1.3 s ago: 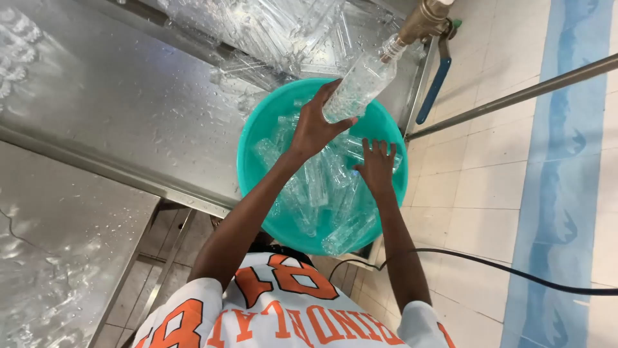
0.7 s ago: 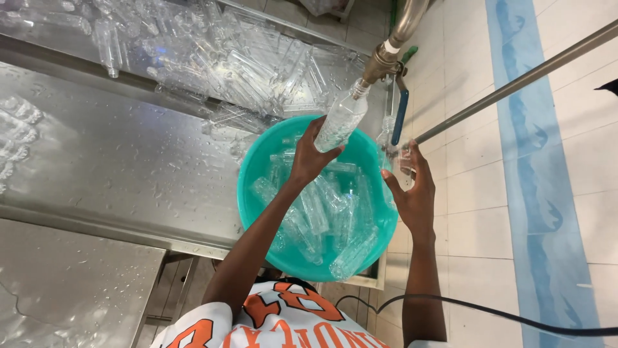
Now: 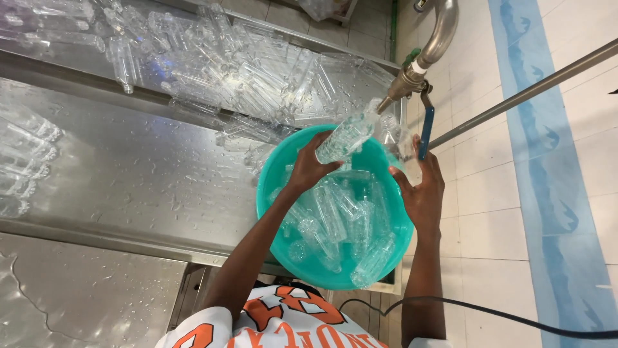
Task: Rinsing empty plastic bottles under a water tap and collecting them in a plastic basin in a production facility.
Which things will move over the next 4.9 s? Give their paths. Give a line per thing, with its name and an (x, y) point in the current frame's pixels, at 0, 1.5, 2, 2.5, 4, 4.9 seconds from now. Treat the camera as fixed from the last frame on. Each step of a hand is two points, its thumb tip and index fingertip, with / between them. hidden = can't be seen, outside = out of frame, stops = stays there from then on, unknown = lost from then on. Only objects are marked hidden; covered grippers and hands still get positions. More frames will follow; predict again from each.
clear plastic bottle: (348, 136) (46, 197) (95, 131) (79, 130) (58, 124) (58, 124)
clear plastic bottle: (397, 142) hidden hidden (404, 164) (363, 137) (364, 134)
left hand: (344, 164)/(332, 130) (76, 194)/(43, 210) (113, 135)/(81, 138) (99, 133)/(73, 148) (363, 169)/(349, 128) (373, 159)/(346, 127)

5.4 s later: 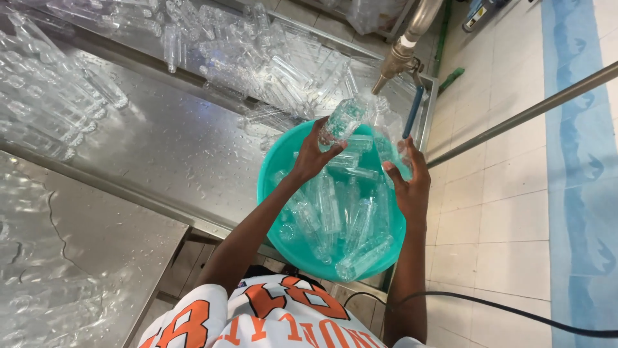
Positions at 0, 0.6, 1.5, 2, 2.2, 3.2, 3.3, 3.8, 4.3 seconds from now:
clear plastic bottle: (345, 120) (196, 131) (102, 113) (100, 109) (100, 109) hidden hidden hidden hidden
clear plastic bottle: (392, 140) (367, 140) (371, 145) (361, 138) (365, 136) (365, 118) (364, 117) (362, 119) (359, 118)
clear plastic bottle: hidden hidden hidden hidden hidden hidden hidden (359, 185) (403, 206)
left hand: (344, 144)/(329, 117) (212, 141)/(191, 135) (123, 111)/(93, 116) (124, 114)/(103, 123) (140, 128)/(112, 124) (361, 148)/(351, 115) stops
right hand: (383, 162)/(408, 136) (358, 155)/(388, 132) (374, 167)/(374, 153) (362, 147)/(388, 128) (360, 145)/(392, 125) (350, 172)/(355, 166) (332, 183)/(339, 172) (350, 184)/(366, 164) (420, 199)/(415, 184)

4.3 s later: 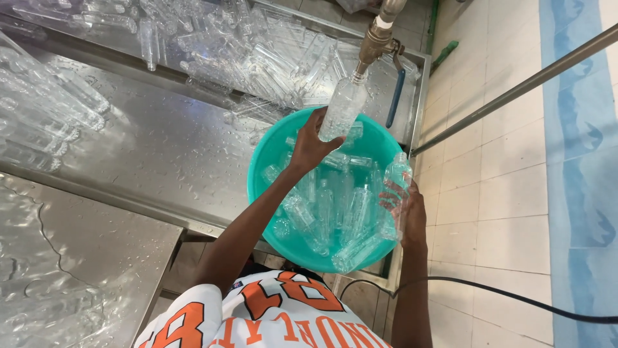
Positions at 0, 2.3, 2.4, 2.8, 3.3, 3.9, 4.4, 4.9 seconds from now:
clear plastic bottle: (343, 108) (84, 133) (83, 129) hidden hidden hidden hidden hidden
clear plastic bottle: (395, 195) hidden hidden (361, 121) (348, 113) stops
clear plastic bottle: hidden hidden hidden hidden hidden hidden (376, 202) (381, 170)
left hand: (345, 138)/(331, 106) (107, 138)/(73, 145) (109, 137)/(71, 143) (138, 133)/(102, 144) (349, 152)/(335, 109) (346, 142)/(331, 107) (353, 141)/(332, 107) (353, 141)/(329, 107)

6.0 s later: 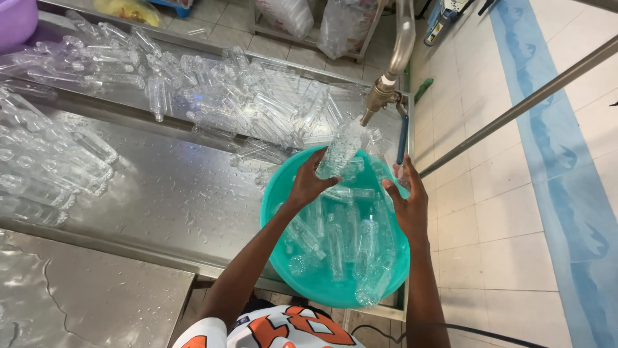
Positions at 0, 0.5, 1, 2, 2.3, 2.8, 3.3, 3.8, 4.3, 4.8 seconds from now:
clear plastic bottle: (341, 150) (222, 164) (89, 216) hidden hidden hidden hidden hidden hidden hidden
clear plastic bottle: (388, 160) (367, 172) (378, 184) (356, 167) (354, 153) (350, 150) stops
clear plastic bottle: (375, 281) (375, 281) (375, 281) (375, 281) (375, 281) (375, 281) (391, 275) (401, 213) (397, 163) (392, 154)
left hand: (340, 179)/(326, 147) (241, 181)/(224, 165) (111, 207)/(72, 226) (207, 160)/(186, 152) (351, 175)/(338, 141) (359, 169)/(342, 141) (360, 171)/(340, 142) (357, 172)/(338, 143) (356, 168)/(338, 139) (359, 169)/(343, 138)
right hand: (384, 180)/(405, 156) (362, 182)/(386, 158) (378, 200)/(377, 184) (347, 175)/(376, 156) (343, 176)/(371, 151) (377, 246)/(395, 243) (380, 270)/(400, 248) (392, 217)/(413, 194) (391, 177)/(409, 150) (390, 171)/(407, 147)

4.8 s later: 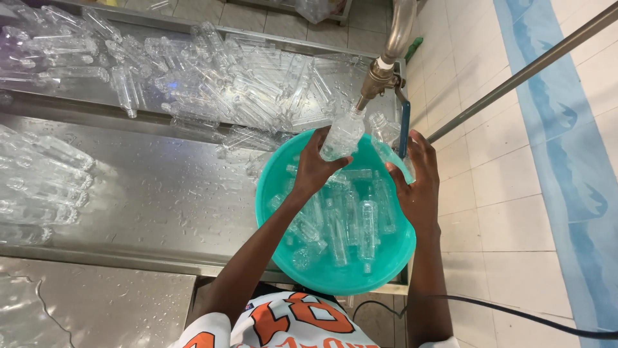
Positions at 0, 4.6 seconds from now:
left hand: (354, 158)/(334, 126) outside/(5, 282)

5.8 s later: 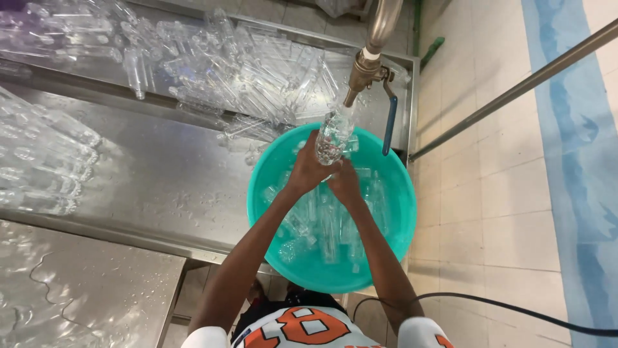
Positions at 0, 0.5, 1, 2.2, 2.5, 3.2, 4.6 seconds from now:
clear plastic bottle: (334, 136) (299, 141) (170, 181) (116, 141) (105, 142) hidden hidden
clear plastic bottle: hidden (357, 148) (352, 146) (336, 149) (346, 156) (345, 136) (342, 134)
left hand: (344, 162)/(321, 126) (306, 171)/(287, 143) (196, 189)/(170, 185) (132, 145)/(105, 155) (123, 146)/(108, 158) (335, 174)/(325, 124) (348, 162)/(332, 128)
right hand: (342, 161)/(354, 144) (363, 154)/(369, 128) (348, 151)/(367, 124) (340, 140)/(362, 133) (351, 150)/(374, 137) (335, 140)/(371, 119) (380, 183)/(396, 161)

